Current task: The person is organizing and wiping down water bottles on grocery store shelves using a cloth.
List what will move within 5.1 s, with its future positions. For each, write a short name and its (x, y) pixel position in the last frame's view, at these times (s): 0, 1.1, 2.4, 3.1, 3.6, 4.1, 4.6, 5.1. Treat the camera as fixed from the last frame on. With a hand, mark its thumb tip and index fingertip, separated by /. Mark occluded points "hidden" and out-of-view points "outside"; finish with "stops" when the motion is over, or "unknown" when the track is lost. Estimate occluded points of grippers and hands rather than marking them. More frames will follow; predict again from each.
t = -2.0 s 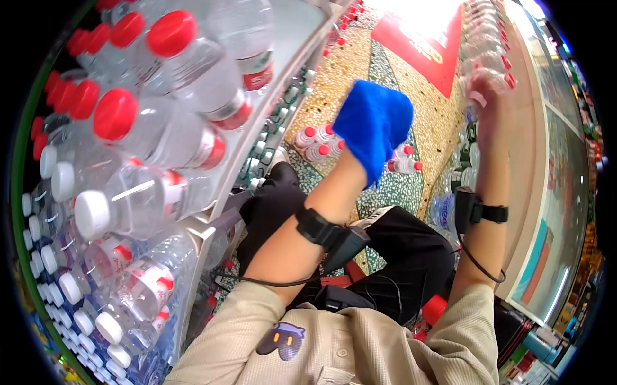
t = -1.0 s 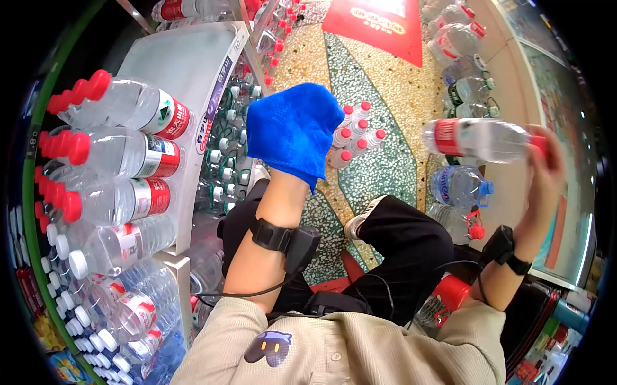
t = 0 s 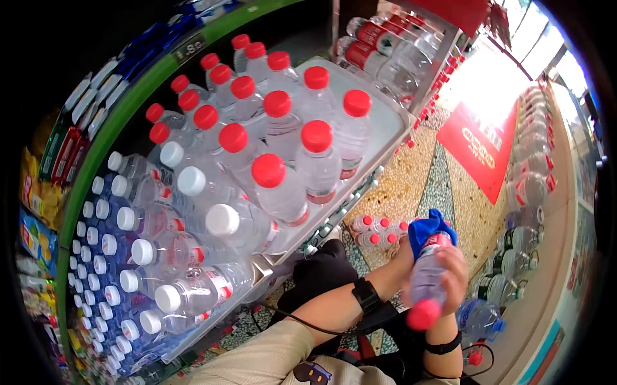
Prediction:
blue cloth: (430, 229) (434, 211) (426, 216) (419, 216) (434, 238) (429, 236) (438, 242) (420, 216)
red-capped water bottle: (429, 277) (268, 41) stops
red-capped water bottle: (440, 253) (440, 253) (440, 253) (486, 282) (473, 263) (489, 254) (396, 72) (310, 50)
left hand: (435, 224)/(442, 228) (439, 207)/(432, 213) (435, 214)/(443, 199) (415, 198)/(435, 190) (444, 212)/(463, 225) (435, 214)/(445, 223) (435, 217)/(445, 226) (413, 193)/(426, 203)
right hand: (415, 277)/(445, 270) (267, 55)/(263, 44) (435, 267)/(440, 264) (510, 291)/(521, 280) (478, 269)/(491, 262) (532, 262)/(533, 254) (385, 34)/(385, 36) (280, 44)/(301, 48)

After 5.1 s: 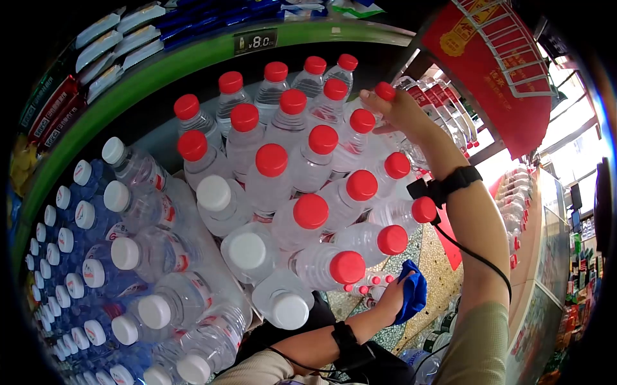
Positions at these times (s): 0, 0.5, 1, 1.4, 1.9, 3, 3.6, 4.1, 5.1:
blue cloth: (412, 291) (413, 291) (415, 284) (413, 284) (413, 289) (403, 293) (407, 289) (404, 280) (400, 282)
red-capped water bottle: (374, 106) (356, 95) stops
red-capped water bottle: hidden hidden hidden (383, 305) (443, 341) (451, 316) (429, 162) (384, 126) (377, 129)
left hand: (412, 271)/(420, 281) (412, 271)/(421, 278) (411, 264)/(436, 264) (413, 264)/(430, 262) (423, 279)/(433, 274) (413, 273)/(414, 282) (404, 265)/(416, 273) (400, 257)/(413, 265) (397, 263)/(416, 260)
right hand: (361, 95)/(368, 100) (429, 104)/(415, 98) (415, 313)/(416, 311) (385, 306)/(395, 303) (459, 349)/(468, 340) (481, 329)/(485, 315) (447, 144)/(440, 138) (375, 123)/(377, 113) (384, 298)/(395, 291)

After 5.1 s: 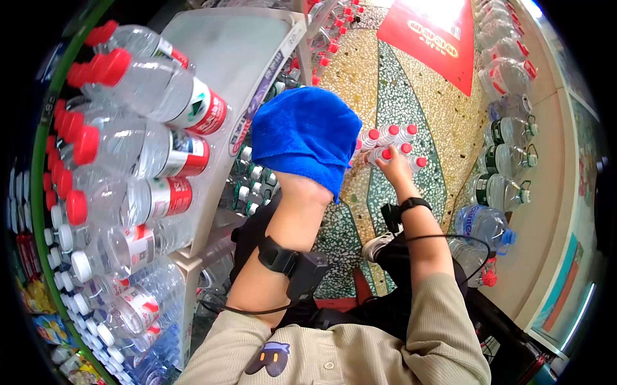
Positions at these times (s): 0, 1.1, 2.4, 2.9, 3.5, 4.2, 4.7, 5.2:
blue cloth: (305, 137) (334, 167) (363, 168) (353, 165) (308, 139) (321, 127) (351, 156) (352, 137)
red-capped water bottle: (379, 156) (417, 201) (162, 5) hidden hidden (153, 37) stops
red-capped water bottle: (415, 164) hidden hidden hidden hidden (415, 168) (496, 191) (353, 235)
left hand: (276, 115)/(305, 91) (314, 123)/(367, 119) (348, 123)/(367, 147) (337, 120)/(357, 141) (263, 117)/(303, 92) (280, 103)/(325, 80) (326, 115)/(371, 111) (316, 117)/(362, 135)
right hand: (378, 161)/(390, 147) (495, 281)/(522, 200) outside (114, 41)/(139, 22) (440, 108)/(439, 107) (422, 164)/(431, 162) (576, 236)/(585, 211) (287, 307)/(284, 301)

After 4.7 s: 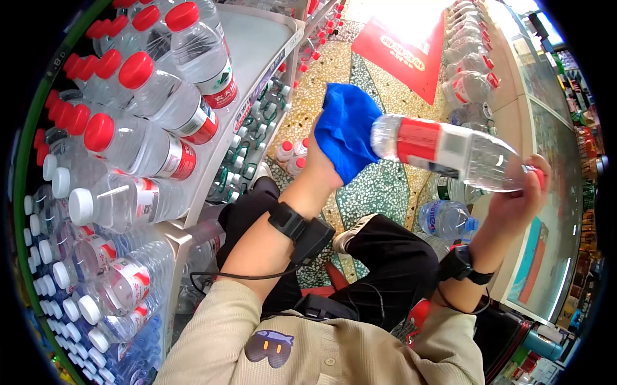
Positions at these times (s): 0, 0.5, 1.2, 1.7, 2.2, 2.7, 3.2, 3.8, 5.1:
blue cloth: (347, 128) (347, 115) (353, 130) (346, 146) (325, 117) (313, 189) (360, 159) (403, 104) (507, 132)
red-capped water bottle: (455, 154) (349, 191) (273, 16) outside (233, 32) stops
left hand: (331, 96)/(363, 96) (318, 100)/(354, 113) (340, 110)/(354, 119) (323, 103)/(348, 103) (291, 92)/(316, 92) (297, 149)/(333, 160) (351, 131)/(374, 131) (371, 70)/(399, 73) (499, 160)/(476, 127)
right hand: (523, 170)/(528, 155) (309, 237)/(311, 223) outside outside (434, 124)/(430, 113) (416, 262)/(425, 252) (409, 246)/(418, 242) (432, 146)/(427, 137) (403, 42)/(388, 46)

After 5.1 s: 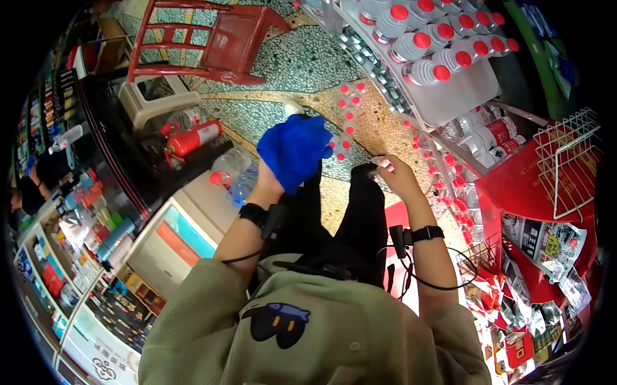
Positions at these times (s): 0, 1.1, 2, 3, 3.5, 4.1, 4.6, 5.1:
blue cloth: (294, 149) (282, 153) (367, 126) (326, 120) (327, 114) (300, 103) (266, 92) (291, 117)
red-capped water bottle: hidden (355, 164) (375, 163) (505, 80) (507, 66) stops
left hand: (284, 130)/(304, 126) (273, 140)/(285, 137) (360, 116)/(365, 123) (326, 101)/(329, 114) (331, 96)/(335, 108) (294, 84)/(314, 89) (253, 85)/(263, 82) (286, 96)/(304, 102)
right hand: (379, 169)/(382, 161) (367, 175)/(376, 165) (371, 181)/(384, 148) (509, 67)/(517, 79) (523, 67)/(520, 74) (364, 133)/(368, 133) (337, 99)/(347, 100) (354, 154)/(362, 137)

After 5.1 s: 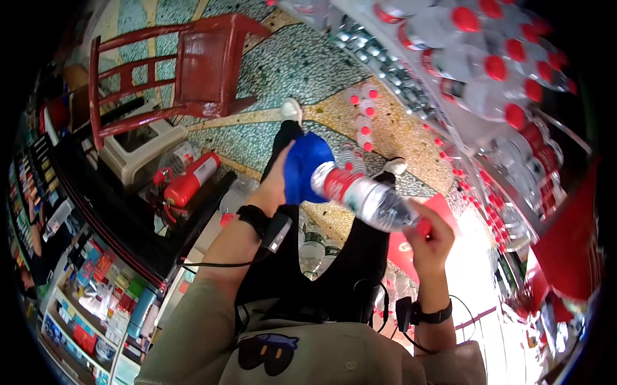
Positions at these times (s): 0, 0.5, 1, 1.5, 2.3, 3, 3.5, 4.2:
blue cloth: (307, 167) (367, 162) (388, 159) (351, 162) (355, 151) (300, 137) (286, 156) (352, 148)
red-capped water bottle: (368, 198) (442, 268) (550, 265) (550, 119) (560, 103) hidden hidden (577, 124)
red-capped water bottle: hidden hidden hidden hidden (381, 87) (352, 93) (373, 150) (368, 214)
left hand: (293, 139)/(319, 144) (355, 145)/(375, 150) (386, 139)/(387, 150) (347, 144)/(353, 157) (354, 131)/(361, 142) (275, 135)/(296, 130) (273, 141)/(291, 138) (360, 136)/(371, 142)
right hand: (404, 229)/(412, 203) (391, 264)/(410, 244) (471, 219)/(489, 208) (554, 114)/(553, 126) (566, 112)/(565, 124) (343, 98)/(357, 89) (390, 162)/(401, 149) (353, 254)/(359, 247)

